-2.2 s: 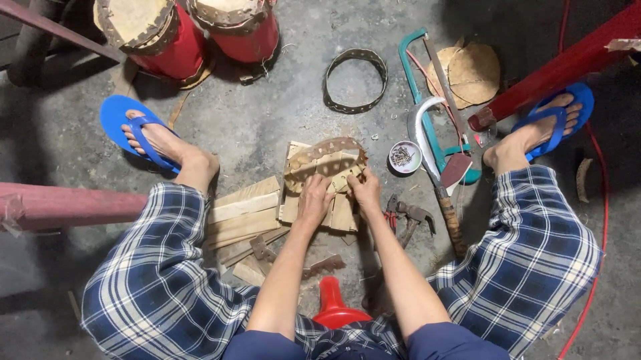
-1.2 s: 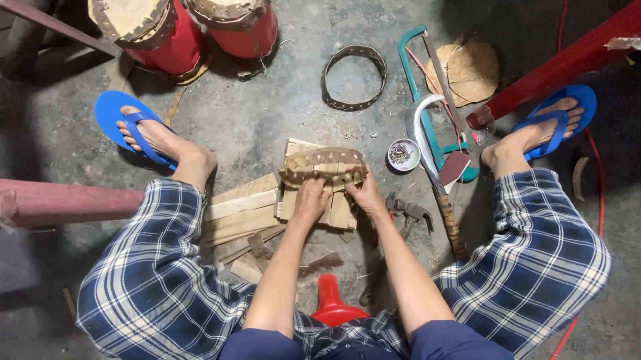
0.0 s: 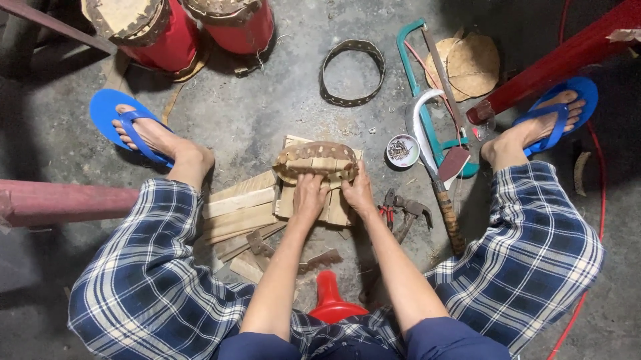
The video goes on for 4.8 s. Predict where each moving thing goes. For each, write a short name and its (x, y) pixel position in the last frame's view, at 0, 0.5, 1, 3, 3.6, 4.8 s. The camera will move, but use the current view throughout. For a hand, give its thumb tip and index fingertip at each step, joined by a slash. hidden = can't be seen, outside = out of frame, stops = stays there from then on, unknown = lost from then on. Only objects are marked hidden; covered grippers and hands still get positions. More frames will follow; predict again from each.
brown perforated leather strip: (317, 161) (316, 160) (315, 160) (320, 174) (327, 164) (335, 208)
left hand: (326, 190)/(323, 177) (329, 187)/(326, 179) (319, 176)/(320, 178) (361, 181)/(349, 181) (373, 199)/(375, 206) (327, 193)/(342, 191)
right hand: (342, 179)/(345, 167) (343, 180)/(345, 167) (343, 180)/(345, 167) (355, 176)/(358, 177) (380, 178)/(380, 185) (334, 215)/(337, 217)

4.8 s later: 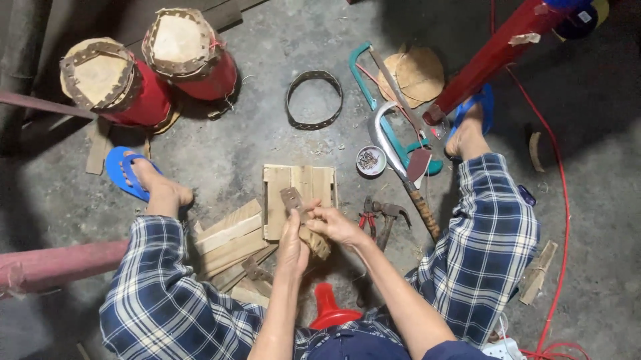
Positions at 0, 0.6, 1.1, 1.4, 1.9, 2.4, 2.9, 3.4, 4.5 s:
brown perforated leather strip: (303, 220) (289, 203) (306, 203) (304, 205) (310, 214) (306, 214) (312, 215) (313, 220) (301, 152)
left hand: (292, 207)/(308, 203) (295, 196)/(305, 198) (313, 228)/(304, 210) (306, 227)/(298, 228) (297, 226)/(297, 230) (298, 232)/(301, 235) (296, 222)/(295, 238) (299, 227)/(303, 224) (297, 179)/(296, 175)
right hand: (305, 226)/(307, 228) (310, 213)/(305, 213) (313, 217)/(316, 221) (309, 221)/(314, 221) (317, 233)/(324, 219) (322, 235)/(332, 228) (317, 233)/(332, 224) (321, 238)/(330, 232) (311, 175)/(319, 175)

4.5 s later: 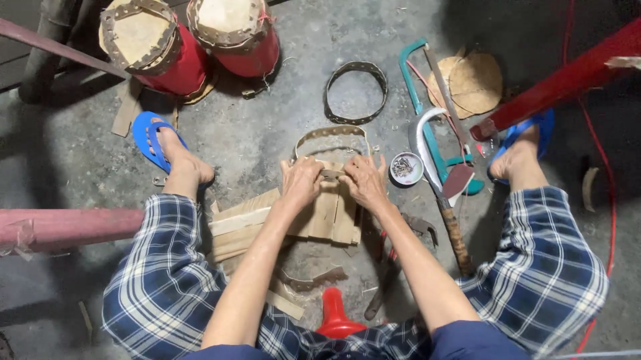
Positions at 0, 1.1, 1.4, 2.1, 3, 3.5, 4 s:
brown perforated leather strip: (332, 150) (264, 147) (261, 159) (313, 156) (336, 204) (339, 210) (340, 216)
left hand: (323, 177)/(322, 173) (278, 165)/(278, 168) (277, 179)/(276, 178) (320, 191)/(321, 191) (333, 199)/(329, 193) (334, 199)/(331, 200) (335, 193)/(331, 199)
right hand: (339, 177)/(347, 177) (333, 179)/(337, 177) (334, 181)/(338, 182) (366, 187)/(363, 183) (341, 196)/(342, 194) (340, 194)/(340, 193) (339, 188)/(339, 190)

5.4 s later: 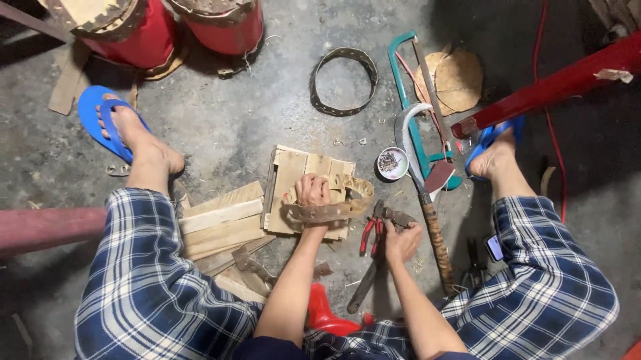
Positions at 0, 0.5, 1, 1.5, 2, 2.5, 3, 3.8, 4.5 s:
claw hammer: (393, 238) (394, 238) (397, 185) (372, 161) (365, 157) (368, 151) (433, 178) (405, 227) (413, 227)
right hand: (389, 223)/(411, 224) (393, 227)/(402, 227) (383, 176)/(383, 170) (339, 181)/(348, 170) (332, 179)/(340, 167) (333, 174)/(345, 162) (424, 149)/(432, 161) (402, 208)/(412, 223) (342, 189)/(346, 183)

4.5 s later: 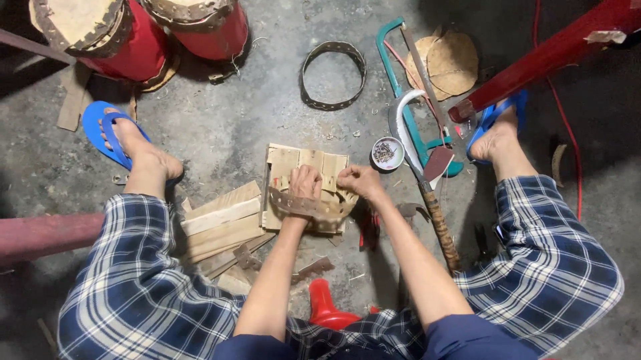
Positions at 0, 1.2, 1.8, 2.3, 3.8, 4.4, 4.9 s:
brown perforated leather strip: (314, 204) (296, 199) (299, 195) (299, 194) (295, 198) stops
claw hammer: (410, 215) (410, 215) (410, 215) (410, 215) (351, 197) (344, 196) (346, 194)
right hand: (336, 184)/(340, 178) (321, 184)/(325, 182) (321, 179)/(326, 179) (338, 178)/(341, 174) (321, 187)/(338, 184) (317, 188)/(331, 189) (321, 185)/(332, 183)

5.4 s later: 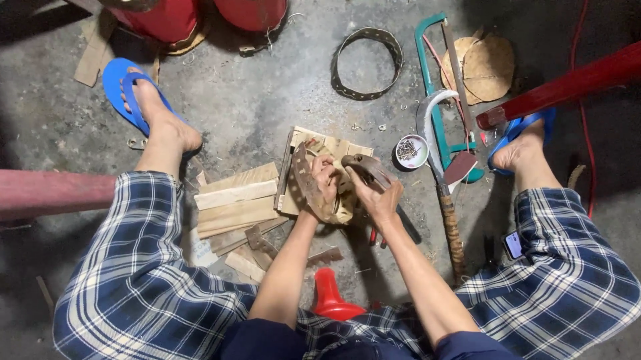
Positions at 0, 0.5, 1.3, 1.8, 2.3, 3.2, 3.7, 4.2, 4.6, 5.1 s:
claw hammer: (380, 184) (384, 184) (373, 190) (374, 188) (372, 192) (375, 187) (377, 184) (370, 187) (367, 186) (365, 186)
right hand: (344, 170)/(359, 173) (359, 168)/(375, 167) (348, 180)/(364, 179) (348, 176)/(362, 174) (343, 179)/(354, 177) (361, 175)/(366, 169) (359, 174)/(370, 172) (347, 178)/(363, 175) (336, 175)/(353, 175) (340, 176)/(353, 172)

